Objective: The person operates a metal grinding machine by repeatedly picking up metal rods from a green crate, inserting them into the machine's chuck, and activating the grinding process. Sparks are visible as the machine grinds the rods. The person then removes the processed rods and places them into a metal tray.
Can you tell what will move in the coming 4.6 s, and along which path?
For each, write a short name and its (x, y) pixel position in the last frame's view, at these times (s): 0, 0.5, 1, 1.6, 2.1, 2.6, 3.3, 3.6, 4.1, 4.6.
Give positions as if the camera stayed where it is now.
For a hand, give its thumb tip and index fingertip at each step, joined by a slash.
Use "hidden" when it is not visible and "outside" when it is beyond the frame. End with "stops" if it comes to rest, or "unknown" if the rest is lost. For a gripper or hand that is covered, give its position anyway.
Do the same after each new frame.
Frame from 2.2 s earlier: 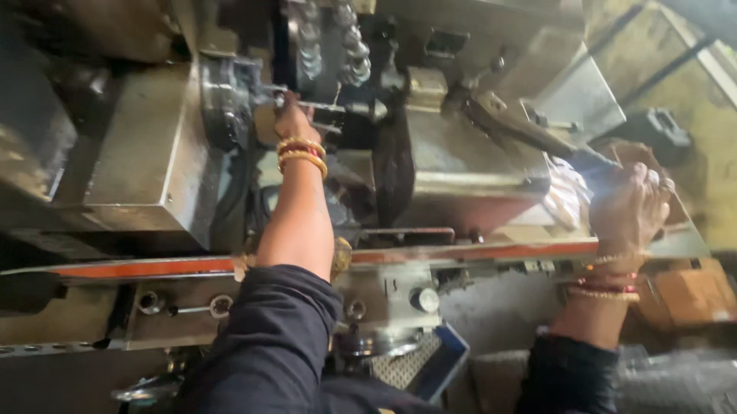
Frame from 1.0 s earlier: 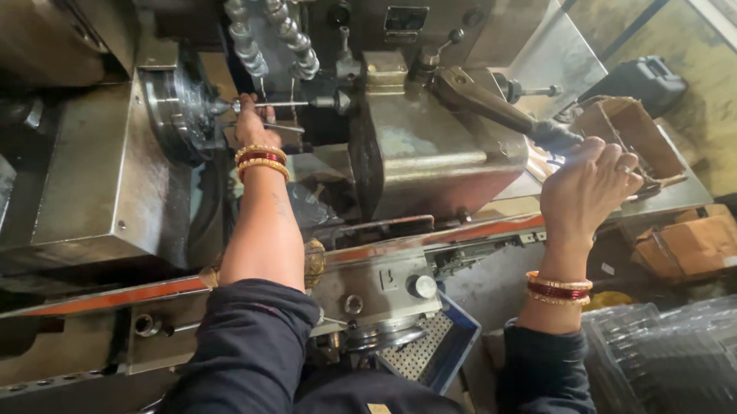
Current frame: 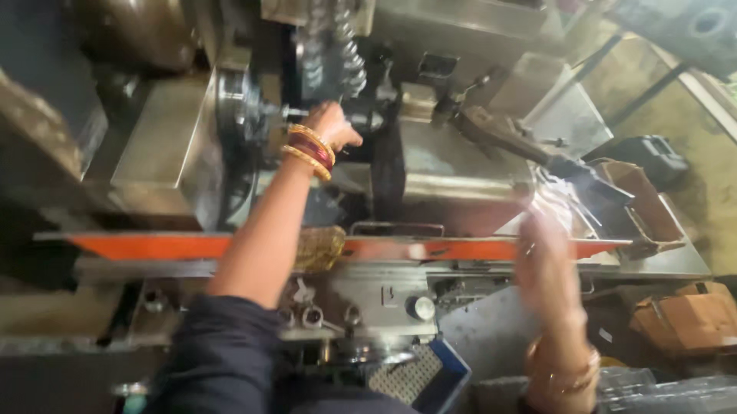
small metal ring clamp: hidden outside outside (165, 413) outside (182, 314) (210, 302) (192, 306) (218, 297) (207, 330)
small control lever with black knob: (192, 270) (192, 270) (196, 310) outside outside outside outside outside outside hidden
left hand: (353, 140)/(337, 132) outside outside outside outside outside outside outside outside outside
right hand: (528, 232)/(521, 217) (248, 328)/(229, 317) (201, 317)/(186, 309) (184, 386)/(184, 391) (143, 412)/outside (195, 319)/(202, 315) (221, 301)/(224, 305) (205, 305)/(209, 311) (228, 298)/(230, 303) (226, 336)/(226, 343)

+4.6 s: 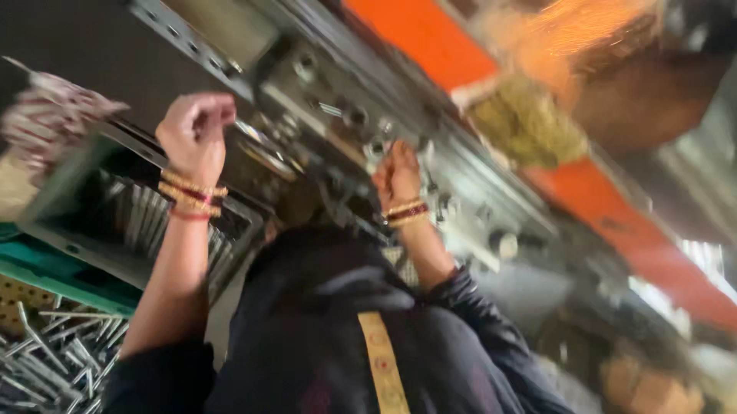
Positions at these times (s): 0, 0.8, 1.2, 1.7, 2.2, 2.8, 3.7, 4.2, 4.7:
small metal ring clamp: (388, 130) (483, 237) (509, 276) (525, 309) (534, 331) (530, 355) (549, 348) (547, 340) (537, 346)
left hand: (228, 121)/(236, 110) (272, 177)/(273, 170) (329, 198)/(338, 198) (363, 227)/(374, 230) (233, 228)/(246, 225) (209, 248)/(219, 241) (232, 230)/(237, 223) (231, 229)/(235, 221) (253, 224)/(259, 217)
right hand: (403, 148)/(394, 154) (492, 254)/(482, 256) (515, 290)/(504, 290) (531, 325)/(521, 322) (534, 349)/(523, 343) (532, 373)/(520, 366) (551, 367)/(539, 360) (547, 360)/(535, 353) (536, 366)/(523, 357)

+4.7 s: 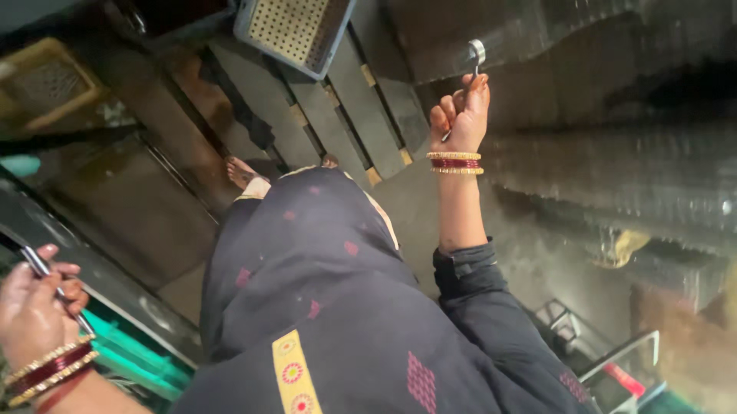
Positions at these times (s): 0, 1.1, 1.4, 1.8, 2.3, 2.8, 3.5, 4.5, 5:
steel rod: (55, 287) (196, 131) (223, 104) (192, 61) (191, 73) (239, 68) (220, 96) (92, 116) hidden
small metal ring clamp: (476, 52) (314, 63) (262, 111) (446, 68) (452, 29) (293, 33) (208, 47) (95, 114) hidden
left hand: (49, 274)/(46, 260) (202, 139)/(197, 118) (231, 108)/(222, 82) (202, 68)/(196, 46) (201, 66)/(197, 51) (244, 64)/(235, 30) (217, 58)/(207, 44) (163, 52)/(68, 100) unknown
right hand: (488, 79)/(469, 82) (338, 81)/(332, 85) (294, 109)/(289, 118) (455, 84)/(446, 90) (468, 44)/(454, 51) (319, 37)/(311, 50) (246, 50)/(243, 49) outside/(184, 27) unknown

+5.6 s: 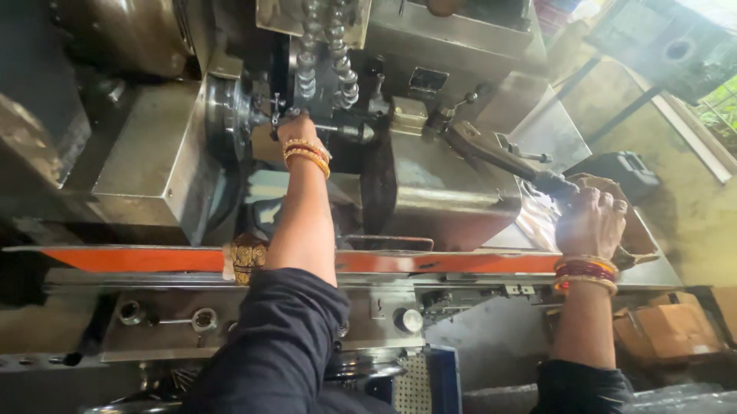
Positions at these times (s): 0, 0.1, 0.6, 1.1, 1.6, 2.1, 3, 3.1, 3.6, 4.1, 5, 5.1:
steel rod: (322, 127) (323, 124) (320, 139) (318, 149) (319, 151) (259, 242) outside outside outside outside outside hidden
steel rod: (280, 155) (285, 149) (301, 128) (317, 134) (322, 136) hidden hidden hidden hidden hidden hidden hidden
small metal ring clamp: (288, 115) (291, 112) (282, 125) (283, 129) (289, 132) hidden hidden hidden hidden hidden hidden hidden
small metal ring clamp: (275, 110) (275, 110) hidden hidden hidden hidden outside outside (221, 411) (271, 413) (287, 331) (315, 318)
small control lever with black knob: (173, 322) (173, 322) (173, 322) (173, 322) (173, 322) (181, 327) (200, 338) (193, 342) (168, 362) stops
left hand: (312, 120)/(307, 119) (304, 109)/(306, 111) (296, 115)/(300, 126) (293, 117)/(302, 123) (289, 120)/(298, 123) (315, 151)/(307, 157) outside outside (228, 408)/(207, 404) outside/(266, 400) outside outside
right hand: (572, 201)/(581, 201) (572, 198)/(582, 200) (566, 197)/(586, 195) (560, 196)/(581, 194) (583, 215)/(593, 208) (492, 242)/(487, 211) (197, 341)/(189, 337) (207, 355)/(198, 358) (269, 382)/(265, 388) (303, 388)/(300, 396) (312, 323)/(313, 326) (332, 314)/(333, 317)

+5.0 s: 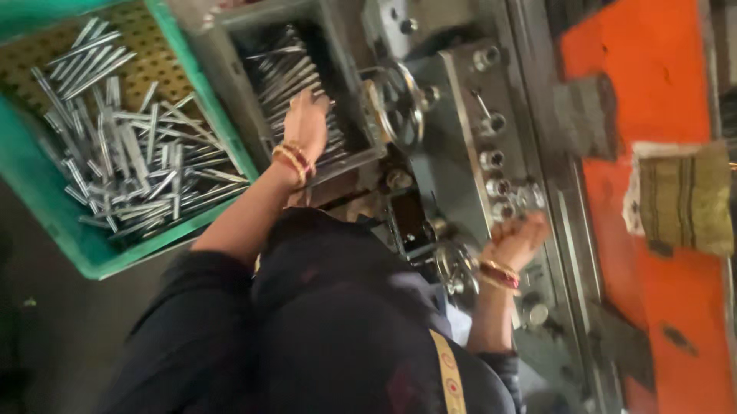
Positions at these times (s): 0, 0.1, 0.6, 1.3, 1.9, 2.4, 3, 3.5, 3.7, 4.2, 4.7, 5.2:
steel rod: hidden hidden hidden (414, 98) (459, 185) (445, 187) (454, 151) (425, 132) (353, 88) (370, 84) (401, 80) (508, 159)
small metal ring clamp: (533, 198) (545, 218) (545, 219) (483, 151) (503, 164) (494, 158) (478, 179) (461, 175) (397, 108) (376, 85) (433, 90) (536, 171)
left hand: (328, 108)/(328, 102) (326, 102)/(324, 98) (207, 133)/(208, 118) (419, 111)/(435, 90) (512, 181)/(531, 164) (505, 168)/(505, 160) (500, 199)/(490, 181) (471, 176)/(462, 161) (414, 109)/(393, 103) (401, 84)/(379, 79) (452, 102)/(439, 93) (550, 176)/(538, 169)
right hand: (539, 217)/(532, 218) (544, 231)/(536, 232) (544, 233)/(535, 234) (482, 171)/(468, 177) (494, 174)/(476, 186) (513, 187)/(507, 182) (479, 186)/(458, 194) (491, 204)/(475, 202) (510, 226)/(497, 222) (515, 207)/(502, 205) (533, 209)/(521, 208) (555, 220)/(547, 215)

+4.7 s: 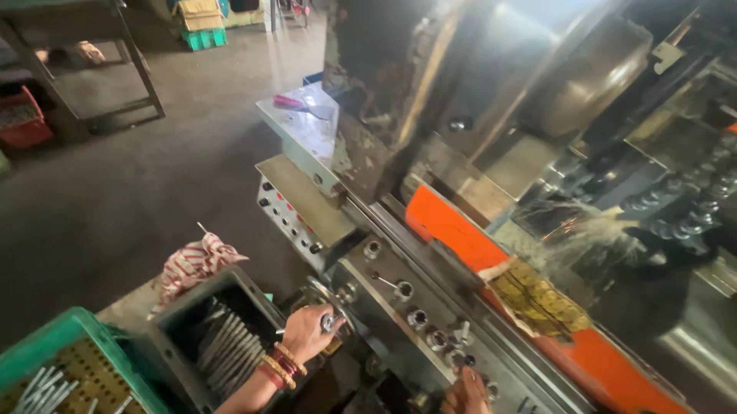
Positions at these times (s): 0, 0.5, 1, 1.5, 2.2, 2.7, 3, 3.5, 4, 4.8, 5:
steel rod: hidden hidden hidden hidden (646, 235) (594, 232) (611, 234) (610, 236) (602, 247) (580, 251) (583, 253)
steel rod: (303, 328) (405, 340) (442, 337) (441, 321) (597, 209) hidden hidden hidden hidden (586, 243) (589, 243)
small metal ring clamp: hidden hidden hidden hidden hidden (590, 212) (590, 212) (590, 212) (576, 218) hidden hidden
small metal ring clamp: (328, 322) (430, 337) (446, 336) (445, 320) (600, 207) (602, 215) (603, 218) (604, 223) (590, 219) (565, 219) (567, 219)
left hand: (344, 323)/(334, 322) (442, 336)/(431, 335) (455, 331)/(447, 325) (456, 325)/(442, 320) (622, 229)/(603, 235) (606, 240)/(597, 242) (620, 228)/(610, 234) (623, 223)/(612, 232) (602, 220)/(598, 224) (578, 219)/(577, 226) (581, 216)/(579, 223)
right hand: (469, 363)/(461, 367) (495, 361)/(488, 360) (486, 362)/(479, 364) (499, 369)/(491, 369) outside outside outside outside outside outside outside

